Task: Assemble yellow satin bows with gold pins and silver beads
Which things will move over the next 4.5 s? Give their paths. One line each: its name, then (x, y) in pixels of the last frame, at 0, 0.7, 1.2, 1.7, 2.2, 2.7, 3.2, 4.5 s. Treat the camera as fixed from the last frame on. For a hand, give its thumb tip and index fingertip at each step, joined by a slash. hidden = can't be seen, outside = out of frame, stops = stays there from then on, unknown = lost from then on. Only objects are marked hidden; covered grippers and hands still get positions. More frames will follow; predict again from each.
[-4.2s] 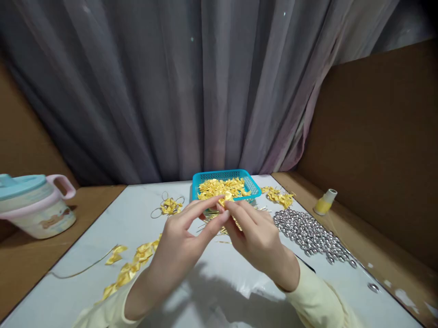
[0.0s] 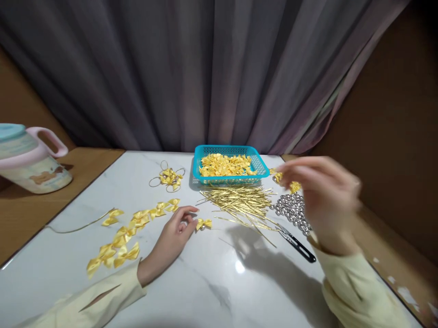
thin gold cord piece: hidden (239, 193) (249, 186) (213, 224) (208, 243) (204, 236) (208, 248) (217, 262)
left hand: (196, 218)/(197, 212) (196, 231)/(203, 223) (198, 229)/(205, 224) (205, 230)/(211, 232) (203, 226)/(208, 231) (199, 227)/(197, 233) (199, 241)/(196, 252) (215, 262)/(213, 268)

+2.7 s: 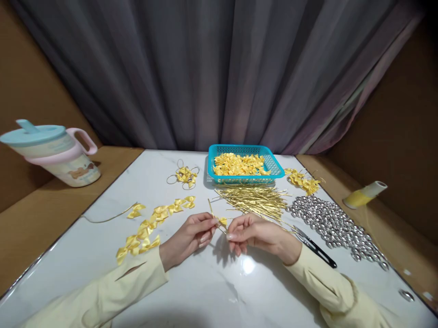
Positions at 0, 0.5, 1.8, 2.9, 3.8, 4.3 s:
thin gold cord piece: (222, 231) (227, 242) (235, 256) (233, 256) (234, 257) (235, 252)
left hand: (218, 221)/(216, 227) (219, 234)/(215, 245) (233, 255)/(231, 261) (235, 254)/(232, 265) (234, 257)/(235, 264) (233, 252)/(235, 261)
right hand: (228, 240)/(229, 241) (235, 249)/(236, 247) (241, 264)/(250, 265) (238, 264)/(246, 270) (238, 256)/(246, 265) (238, 254)/(246, 264)

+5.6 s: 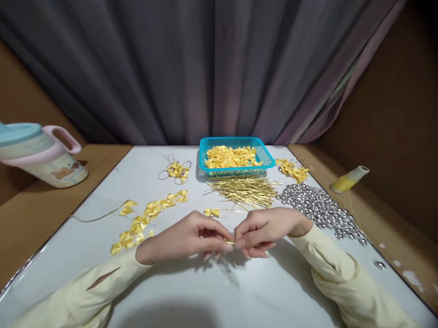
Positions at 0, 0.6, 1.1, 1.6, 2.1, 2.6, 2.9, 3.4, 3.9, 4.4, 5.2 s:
yellow satin bow with silver bead: (211, 212) hidden hidden hidden hidden hidden hidden hidden (211, 214) (222, 210) (250, 190)
thin gold cord piece: (230, 243) (263, 221) (243, 216) (250, 217) (249, 223) (245, 230) (244, 232) (239, 229) (245, 225) (250, 217) (257, 208)
left hand: (229, 247)/(234, 249) (258, 229)/(257, 240) (244, 208)/(231, 216) (242, 197)/(242, 207) (240, 219)/(245, 219) (237, 226)/(245, 228) (236, 231)/(243, 232) (237, 223)/(238, 232) (212, 205)/(200, 214) (224, 211)/(222, 212) (245, 196)/(239, 200)
right hand: (239, 249)/(250, 258) (272, 241)/(260, 225) (256, 209)/(247, 208) (264, 204)/(252, 211) (259, 212)/(249, 216) (254, 220)/(243, 215) (255, 222)/(246, 226) (251, 221)/(244, 228) (255, 212)/(250, 221) (257, 206)/(251, 215) (256, 198)/(253, 203)

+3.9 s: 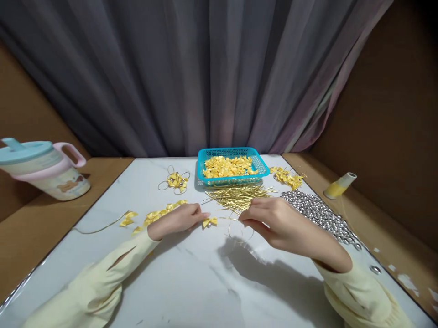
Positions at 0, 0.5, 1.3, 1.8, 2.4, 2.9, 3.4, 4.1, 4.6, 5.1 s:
yellow satin bow with silver bead: (209, 222) (219, 218) (238, 198) (244, 200) (246, 206) (244, 205) (245, 210) (241, 210) (238, 218) (239, 221)
thin gold cord piece: (240, 231) (245, 224) (249, 214) (251, 216) (253, 219) (253, 218) (255, 221) (248, 223) (244, 231) (244, 235)
left hand: (211, 214)/(199, 222) (222, 219)/(221, 220) (239, 203)/(234, 207) (244, 196)/(236, 215) (247, 204)/(238, 218) (251, 210)/(247, 216) (250, 206)/(244, 224) (248, 219)/(232, 236) (240, 224)/(230, 239) (241, 225)/(236, 234)
right hand: (248, 218)/(245, 227) (251, 213)/(246, 221) (249, 205)/(245, 210) (258, 204)/(250, 215) (261, 205)/(251, 216) (260, 208)/(254, 217) (262, 208)/(255, 216) (257, 211)/(255, 219) (257, 222)/(253, 235) (256, 226)/(249, 237)

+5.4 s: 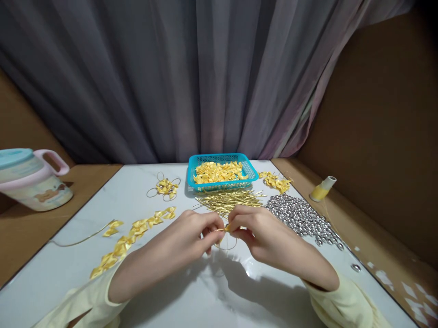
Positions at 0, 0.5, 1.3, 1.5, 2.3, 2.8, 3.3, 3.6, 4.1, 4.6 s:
thin gold cord piece: (229, 241) (230, 241) (230, 238) (231, 236) (231, 238) (234, 236) (235, 239) (236, 236) (237, 243) (236, 250)
left hand: (224, 232)/(220, 246) (227, 234)/(220, 250) (226, 231)/(225, 249) (226, 231)/(227, 245) (224, 234)/(229, 244) (222, 210)/(215, 225) (235, 219)/(228, 241) (237, 220)/(232, 240) (232, 227)/(228, 248) (235, 240)/(223, 254)
right hand: (241, 231)/(232, 243) (240, 231)/(234, 244) (239, 229)/(234, 239) (237, 230)/(233, 240) (234, 231)/(233, 238) (237, 227)/(235, 235) (239, 227)/(235, 237) (240, 226)/(236, 235) (243, 231)/(238, 241) (245, 235)/(238, 243)

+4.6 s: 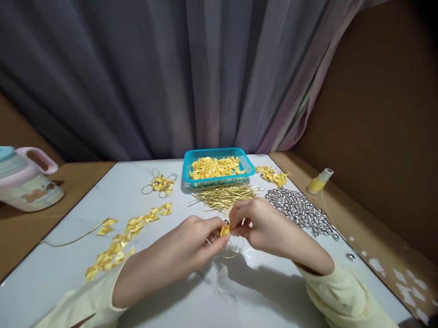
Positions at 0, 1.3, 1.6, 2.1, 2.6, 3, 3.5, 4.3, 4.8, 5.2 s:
yellow satin bow with silver bead: (226, 230) (229, 235) (229, 234) (230, 242) (230, 237) (230, 238) (230, 231) (218, 217) (220, 225) (218, 226)
thin gold cord piece: (231, 246) (235, 247) (234, 246) (238, 249) (236, 245) (237, 245) (236, 237) (216, 239) (219, 240) (221, 237)
left hand: (229, 236)/(218, 251) (231, 235)/(228, 254) (227, 236)/(226, 255) (222, 248)/(226, 261) (227, 236)/(225, 252) (231, 235)/(225, 255) (231, 231)/(223, 254) (216, 220)/(211, 239) (215, 227)/(205, 249) (217, 227)/(205, 249)
right hand: (241, 230)/(234, 239) (241, 233)/(234, 240) (240, 234)/(234, 226) (235, 242)/(238, 247) (236, 235)/(236, 245) (237, 236)/(237, 244) (239, 220)/(238, 222) (232, 238)/(225, 232) (214, 231)/(213, 243) (229, 230)/(230, 238)

